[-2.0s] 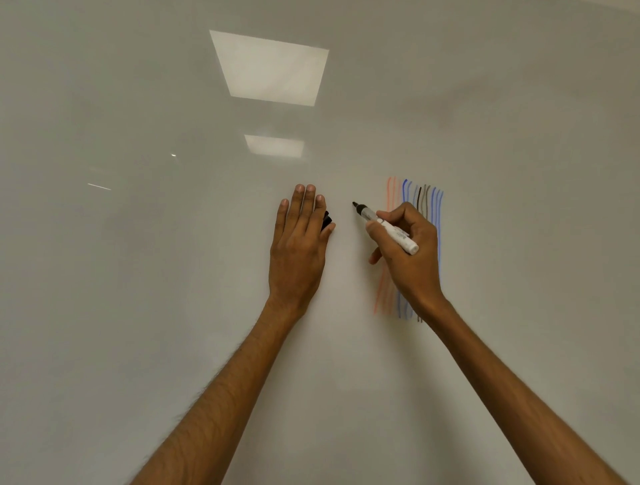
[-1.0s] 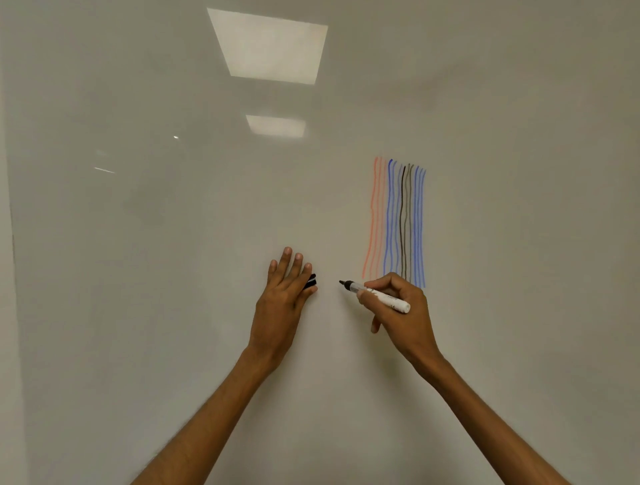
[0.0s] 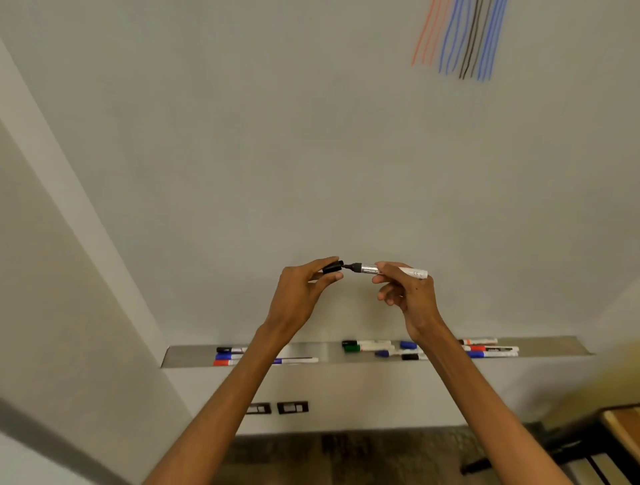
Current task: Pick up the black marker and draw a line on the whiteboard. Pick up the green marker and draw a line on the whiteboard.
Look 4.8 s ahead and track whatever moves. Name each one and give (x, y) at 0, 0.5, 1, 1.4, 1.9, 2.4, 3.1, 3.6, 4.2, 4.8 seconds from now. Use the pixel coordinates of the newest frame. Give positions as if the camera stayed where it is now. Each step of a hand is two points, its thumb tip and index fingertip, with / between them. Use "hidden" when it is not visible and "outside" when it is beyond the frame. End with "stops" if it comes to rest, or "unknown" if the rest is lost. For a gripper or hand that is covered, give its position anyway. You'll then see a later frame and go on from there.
black marker with silver and white barrel: (387, 271) (367, 304) (325, 341) (254, 411) outside outside stops
slim black marker cap: (332, 267) (326, 312) (278, 365) (192, 456) outside hidden hidden hidden hidden hidden
left hand: (340, 275)/(338, 258) (332, 314)/(334, 307) (283, 367)/(285, 372) (202, 456)/(205, 444) outside outside (289, 390)/(286, 377) (352, 351)/(352, 342) (355, 351)/(354, 347) (357, 360)/(356, 357)
right hand: (380, 265)/(375, 266) (356, 301)/(351, 309) (302, 345)/(302, 355) (238, 414)/(236, 417) outside outside (311, 374)/(308, 366) (374, 351)/(371, 346) (371, 355)/(369, 347) (362, 357)/(363, 355)

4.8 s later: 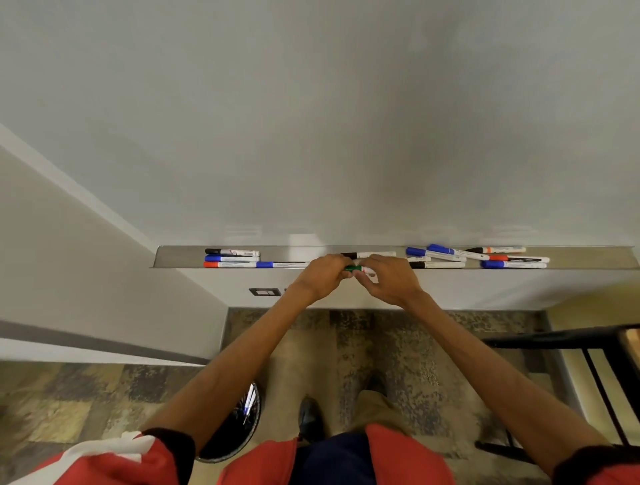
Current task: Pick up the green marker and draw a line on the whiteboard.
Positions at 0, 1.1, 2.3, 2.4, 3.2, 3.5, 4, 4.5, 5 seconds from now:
green marker with white barrel: (368, 271) (343, 186) hidden hidden hidden hidden hidden outside hidden
green marker cap: (351, 268) (293, 191) hidden hidden hidden hidden hidden hidden hidden
left hand: (350, 272)/(351, 267) (301, 194)/(294, 198) unknown
right hand: (354, 270)/(359, 266) (341, 189)/(346, 171) unknown

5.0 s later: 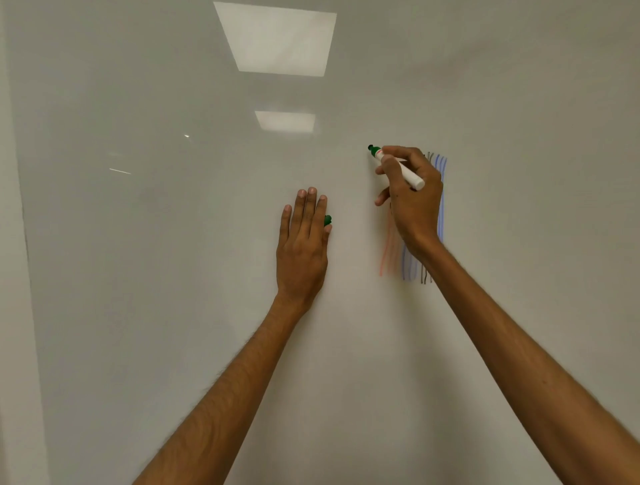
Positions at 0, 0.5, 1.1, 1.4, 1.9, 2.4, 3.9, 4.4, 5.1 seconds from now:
green marker with white barrel: (397, 168) (391, 189) (388, 252) (385, 274) (390, 267) (390, 169) (380, 294) (363, 339) (349, 432)
green marker cap: (327, 220) (326, 220) (327, 224) (326, 231) (323, 249) (322, 249) (319, 280) (300, 363) (296, 475)
left hand: (323, 223)/(316, 195) (323, 223)/(317, 197) (322, 227)/(318, 199) (320, 234)/(316, 207) (318, 251)/(315, 225) (318, 250)/(315, 225) (319, 282)/(315, 264) (305, 358)/(308, 351) (298, 466)/(304, 468)
right hand: (388, 158)/(384, 157) (382, 183)/(377, 180) (377, 246)/(374, 244) (371, 267)/(369, 265) (376, 260)/(381, 260) (378, 166)/(386, 171) (375, 300)/(377, 296) (360, 351)/(357, 348) (340, 464)/(335, 453)

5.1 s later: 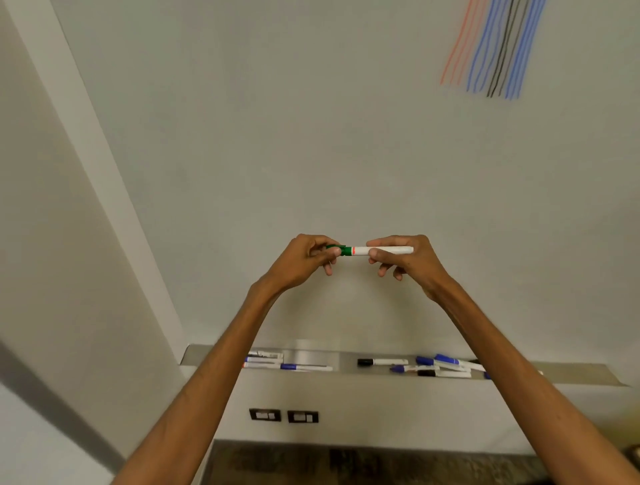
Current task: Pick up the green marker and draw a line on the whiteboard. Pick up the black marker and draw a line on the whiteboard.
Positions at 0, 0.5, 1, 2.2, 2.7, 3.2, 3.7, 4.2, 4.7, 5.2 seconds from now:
green marker with white barrel: (376, 251) (334, 307) (259, 378) outside outside outside outside outside outside hidden
green marker cap: (338, 250) (304, 306) (229, 389) outside outside outside outside outside outside hidden
black marker with white barrel: (384, 362) (384, 362) (384, 362) (384, 362) (384, 362) (378, 359) (379, 362) (386, 354) (384, 340) (394, 256)
wide black marker cap: (365, 362) (365, 362) (365, 362) (365, 362) (365, 362) (366, 360) (368, 364) (374, 353) (362, 334) (356, 260)
left hand: (338, 250)/(343, 254) (301, 310)/(306, 311) (230, 400)/(235, 393) (194, 461)/(187, 447) (296, 386)/(292, 373) (361, 360)/(360, 350) (363, 363)/(363, 361) (377, 349)/(375, 351) (366, 334)/(366, 332) (363, 260)/(359, 258)
right hand: (373, 252)/(369, 246) (328, 309)/(323, 308) (244, 385)/(244, 390) (208, 453)/(199, 442) (309, 379)/(306, 373) (379, 366)/(376, 358) (383, 370)/(379, 362) (380, 352)/(380, 351) (377, 337)/(382, 339) (399, 260)/(399, 251)

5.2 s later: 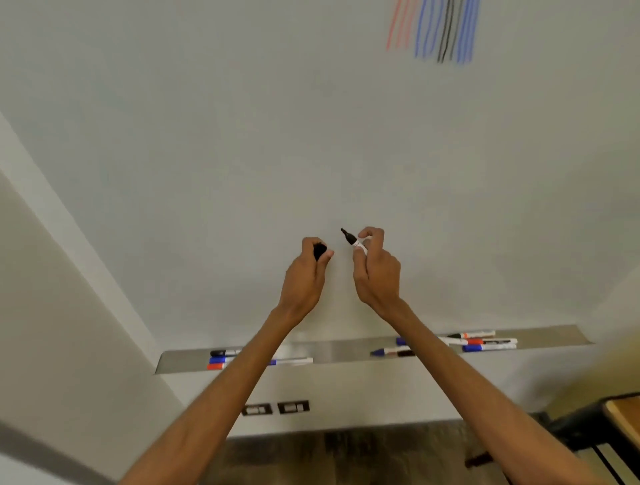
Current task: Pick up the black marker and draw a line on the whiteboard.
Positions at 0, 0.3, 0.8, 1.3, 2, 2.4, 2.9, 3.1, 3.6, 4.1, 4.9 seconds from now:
black marker with white barrel: (358, 243) (359, 118) outside outside outside outside (397, 63) (402, 62) outside outside (416, 36)
wide black marker cap: (320, 251) (297, 146) outside outside outside outside outside stops
left hand: (327, 250)/(323, 249) (306, 143)/(304, 140) outside outside outside outside outside outside outside stops
right hand: (363, 247)/(363, 238) (364, 140)/(353, 133) outside outside outside outside (379, 45)/(382, 59) (384, 42)/(388, 54) outside outside (396, 24)/(398, 37)

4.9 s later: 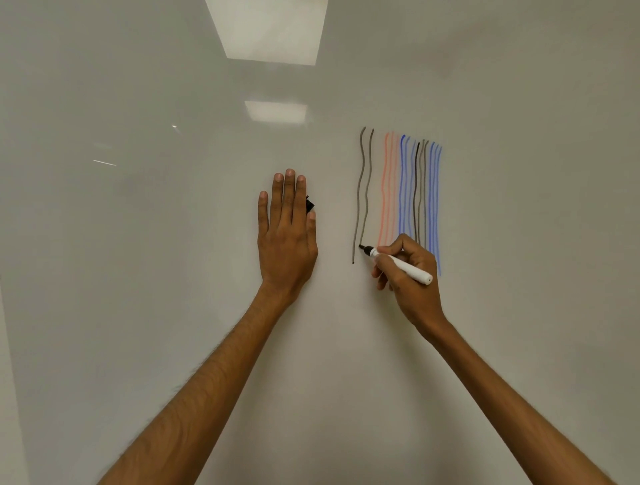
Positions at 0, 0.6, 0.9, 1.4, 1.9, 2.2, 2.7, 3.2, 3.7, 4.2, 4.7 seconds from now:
black marker with white barrel: (397, 265) (408, 228) (415, 157) (408, 175) (408, 230) (405, 258) (401, 282) (390, 347) (380, 413) (355, 460) outside
wide black marker cap: (310, 205) (309, 206) (309, 205) (309, 206) (309, 207) (309, 207) (313, 233) (312, 357) (320, 428) (311, 472) outside
left hand: (306, 211)/(294, 177) (305, 211)/(293, 178) (305, 211)/(292, 179) (305, 211)/(293, 179) (305, 212)/(295, 181) (305, 212)/(295, 181) (306, 243)/(304, 214) (320, 363)/(322, 339) (321, 436)/(324, 420) (311, 476)/(320, 470) outside
right hand: (380, 255)/(382, 263) (393, 214)/(394, 219) (401, 145)/(401, 148) (393, 164)/(393, 169) (392, 218)/(392, 226) (387, 248)/(390, 257) (384, 273)/(385, 277) (373, 345)/(370, 343) (363, 412)/(359, 416) (339, 458)/(333, 459) outside

